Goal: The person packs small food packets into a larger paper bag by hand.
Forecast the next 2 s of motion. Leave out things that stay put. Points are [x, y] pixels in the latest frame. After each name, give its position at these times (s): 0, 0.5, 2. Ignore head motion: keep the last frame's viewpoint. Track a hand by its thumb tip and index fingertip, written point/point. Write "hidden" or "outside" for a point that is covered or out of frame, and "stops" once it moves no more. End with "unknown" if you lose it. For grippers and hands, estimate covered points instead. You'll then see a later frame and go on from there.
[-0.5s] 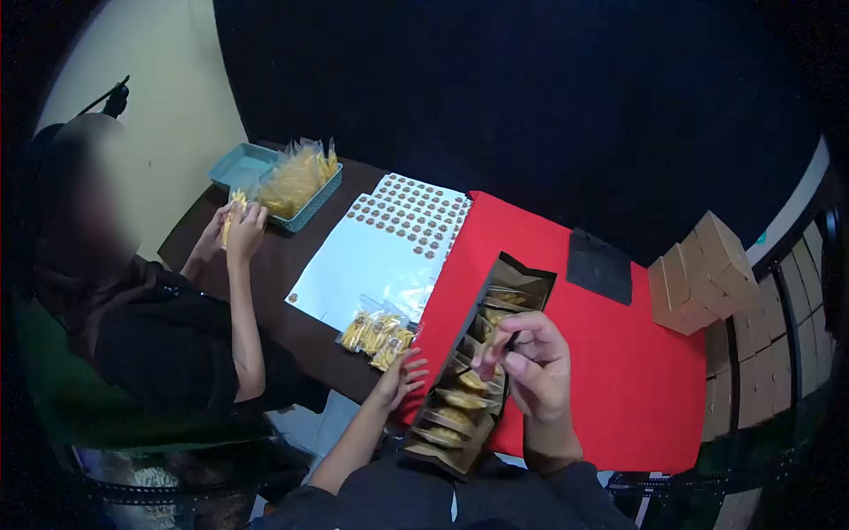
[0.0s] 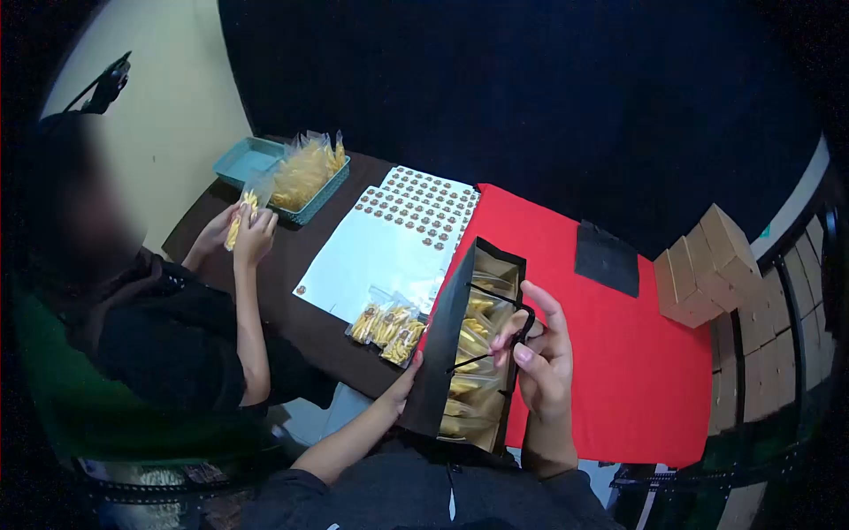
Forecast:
black paper bag filled with snack packets: [467, 351] [531, 369] [728, 474]
left hand: [419, 350]/[451, 360] [477, 349]/[502, 361] [707, 454]/[702, 470]
right hand: [518, 346]/[524, 284] [588, 380]/[595, 335] [726, 487]/[730, 483]

